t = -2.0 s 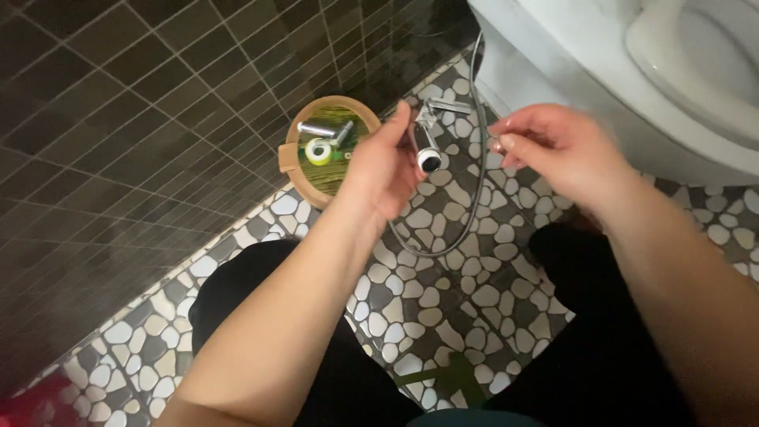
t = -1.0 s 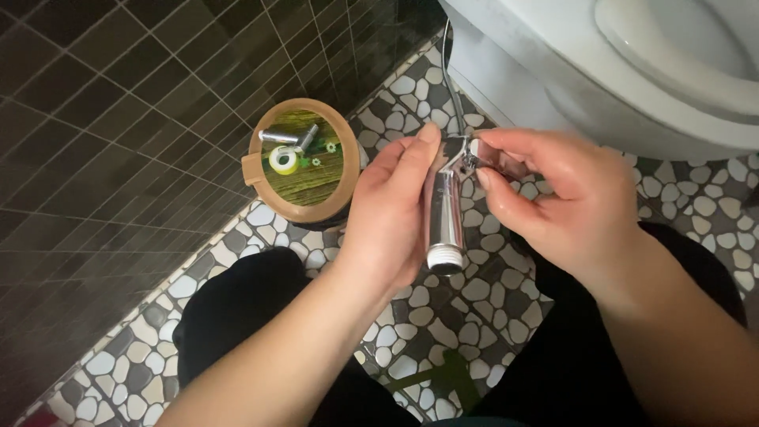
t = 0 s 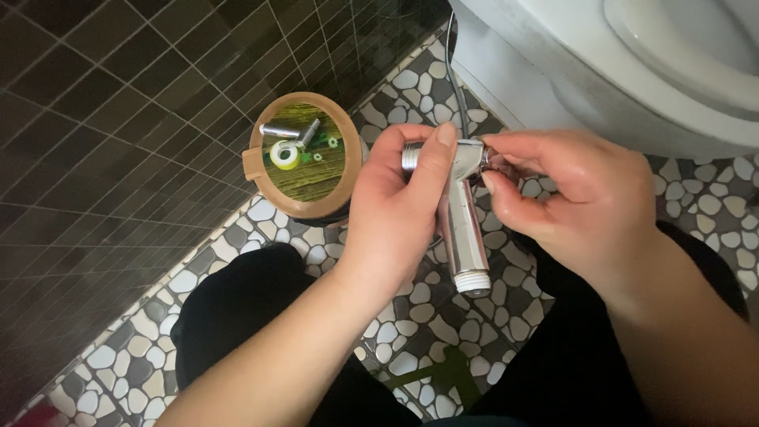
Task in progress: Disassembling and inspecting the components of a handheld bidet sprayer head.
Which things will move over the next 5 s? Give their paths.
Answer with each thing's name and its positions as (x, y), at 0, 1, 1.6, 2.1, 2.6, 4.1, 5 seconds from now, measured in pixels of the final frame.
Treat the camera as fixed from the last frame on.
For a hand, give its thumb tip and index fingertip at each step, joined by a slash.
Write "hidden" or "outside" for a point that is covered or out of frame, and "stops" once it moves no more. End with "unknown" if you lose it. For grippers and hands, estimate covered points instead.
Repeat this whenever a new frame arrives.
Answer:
right hand: (488, 178)/(494, 134) (481, 178)/(491, 136) (483, 175)/(485, 133) (484, 164)/(478, 134) (484, 163)/(476, 132) (483, 188)/(496, 146) (481, 179)/(486, 134)

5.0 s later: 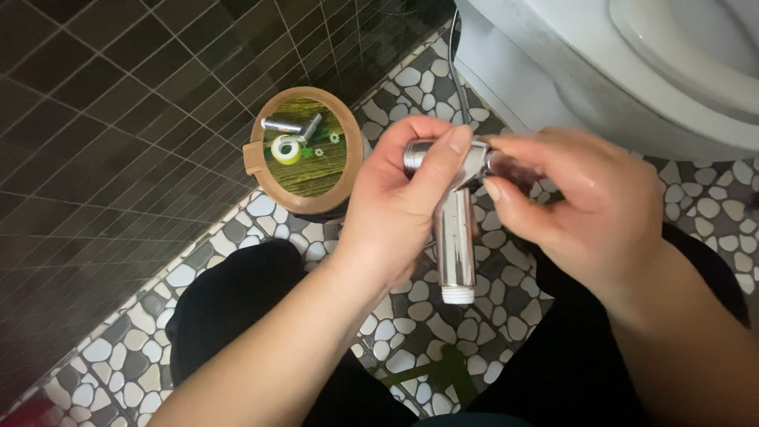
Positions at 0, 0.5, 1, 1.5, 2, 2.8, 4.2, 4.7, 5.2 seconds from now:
chrome bidet sprayer head with lever: (453, 206) (464, 191) (485, 192) (504, 212) (507, 217) (495, 221) (476, 184) (463, 189) (447, 176)
left hand: (455, 137)/(457, 141) (481, 195)/(457, 93) (481, 219)/(486, 142) (507, 231)/(503, 137) (511, 230)/(510, 142) (498, 209)/(508, 145) (480, 208)/(501, 143) (471, 197)/(479, 134) (442, 140)/(448, 164)
right hand: (488, 182)/(494, 138) (500, 186)/(512, 154) (519, 224)/(543, 202) (538, 211)/(561, 187) (535, 208)/(564, 180) (539, 176)/(563, 149) (535, 200)/(521, 193) (515, 181)/(497, 190) (494, 186)/(479, 201)

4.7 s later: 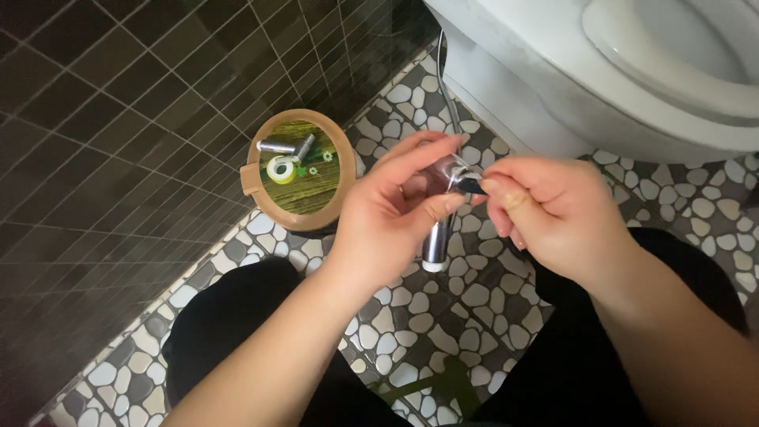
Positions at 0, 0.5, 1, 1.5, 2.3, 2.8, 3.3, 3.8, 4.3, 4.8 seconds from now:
chrome bidet sprayer head with lever: (446, 196) (431, 184) (424, 188) (429, 177) (430, 175) (426, 180) (425, 180) (430, 192) (433, 203) (434, 201)
left hand: (453, 203)/(457, 142) (422, 149)/(431, 172) (416, 142)/(432, 136) (413, 140)/(424, 139) (411, 134)/(425, 141) (416, 137)/(429, 135) (405, 139)/(424, 127) (406, 152)/(433, 119) (409, 148)/(453, 134) (415, 159)/(428, 182)
right hand: (496, 186)/(480, 195) (477, 191)/(464, 206) (471, 191)/(456, 202) (469, 178)/(455, 195) (471, 168)/(459, 194) (458, 183)/(451, 208) (460, 187)/(447, 192) (446, 221)/(469, 187) (455, 214)/(477, 179) (456, 182)/(452, 151)

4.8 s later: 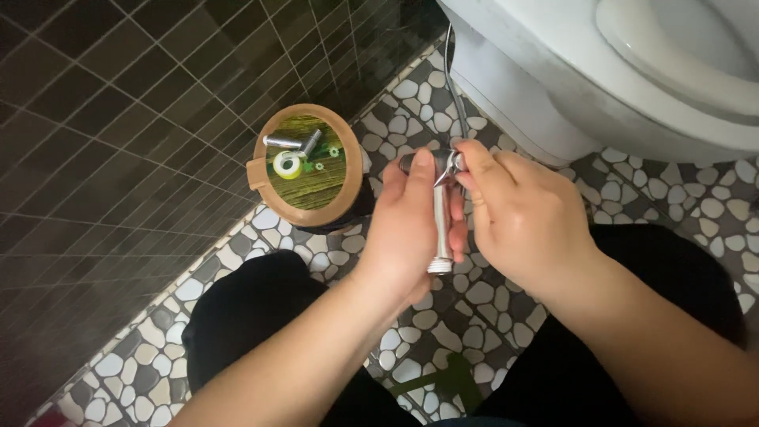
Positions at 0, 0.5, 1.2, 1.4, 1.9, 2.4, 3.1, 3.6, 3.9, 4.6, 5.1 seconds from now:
chrome bidet sprayer head with lever: (441, 196) (437, 191) (440, 190) (441, 197) (462, 197) (475, 200) (493, 224) (505, 233) (487, 238) (492, 251) (483, 257)
left hand: (423, 153)/(436, 177) (421, 152)/(431, 151) (426, 147)/(441, 161) (426, 144)/(455, 159) (442, 145)/(496, 180) (478, 186)/(482, 148) (477, 203)/(488, 165) (481, 225)/(487, 175) (477, 229)/(487, 199) (483, 273)/(489, 227) (485, 296)/(494, 246)
right hand: (464, 177)/(461, 145) (459, 179)/(454, 142) (466, 178)/(459, 139) (472, 185)/(473, 138) (504, 173)/(496, 141) (511, 166)/(498, 147) (511, 172)/(502, 152) (523, 176)/(520, 157) (500, 212)/(503, 172) (506, 252)/(512, 207) (506, 267)/(533, 246)

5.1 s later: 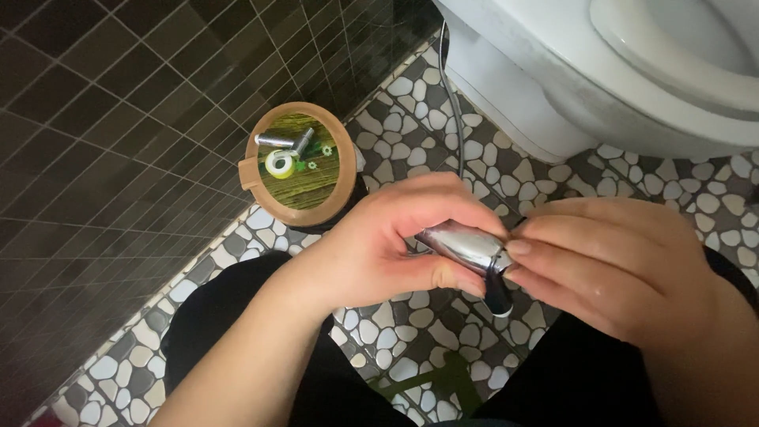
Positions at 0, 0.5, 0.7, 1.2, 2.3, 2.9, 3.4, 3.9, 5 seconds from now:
chrome bidet sprayer head with lever: (478, 255) (493, 247) (492, 227) (495, 247) (479, 244) (447, 257) (432, 266) (430, 262) (428, 223)
left hand: (481, 294)/(489, 243) (478, 252)/(491, 207) (468, 209)/(479, 182) (465, 195)/(490, 201) (477, 228)/(477, 203) (435, 166)/(455, 179) (450, 194)/(455, 211) (447, 184)/(445, 211) (437, 155)/(446, 186)
right hand: (501, 264)/(528, 243) (508, 233)/(518, 197) (524, 196)/(543, 185) (508, 204)/(501, 170) (499, 201)/(484, 168) (477, 223)/(465, 181) (481, 231)/(465, 200) (472, 242)/(461, 209) (472, 233)/(471, 233)

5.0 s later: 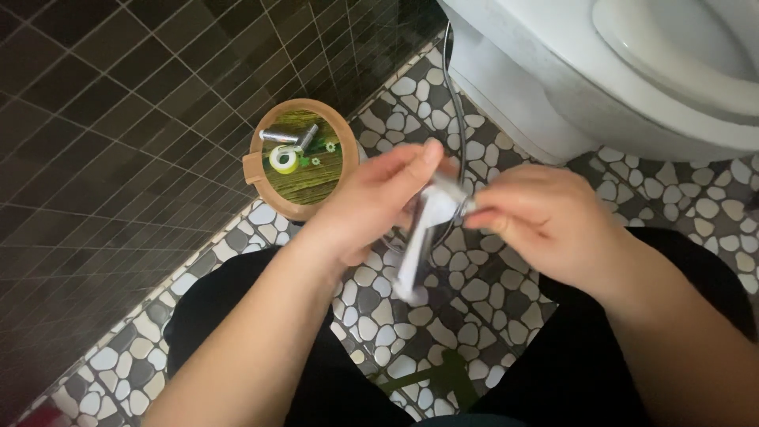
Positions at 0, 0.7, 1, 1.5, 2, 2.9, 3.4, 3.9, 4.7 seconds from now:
chrome bidet sprayer head with lever: (429, 221) (426, 192) (419, 188) (413, 190) (422, 182) (427, 222) (431, 206) (436, 215) (434, 196)
left hand: (439, 153)/(448, 185) (453, 169)/(434, 177) (436, 154)/(417, 177) (422, 143)/(422, 185) (415, 147)/(424, 151) (391, 177)/(432, 183) (399, 156)/(429, 169) (401, 180)/(430, 174) (407, 145)/(426, 157)
right hand: (473, 231)/(472, 232) (469, 221)/(476, 216) (452, 206)/(462, 204) (454, 194)/(458, 186) (458, 200)/(473, 192) (469, 247)/(477, 241) (446, 248)/(480, 217) (468, 256)/(493, 237) (482, 232)/(497, 215)

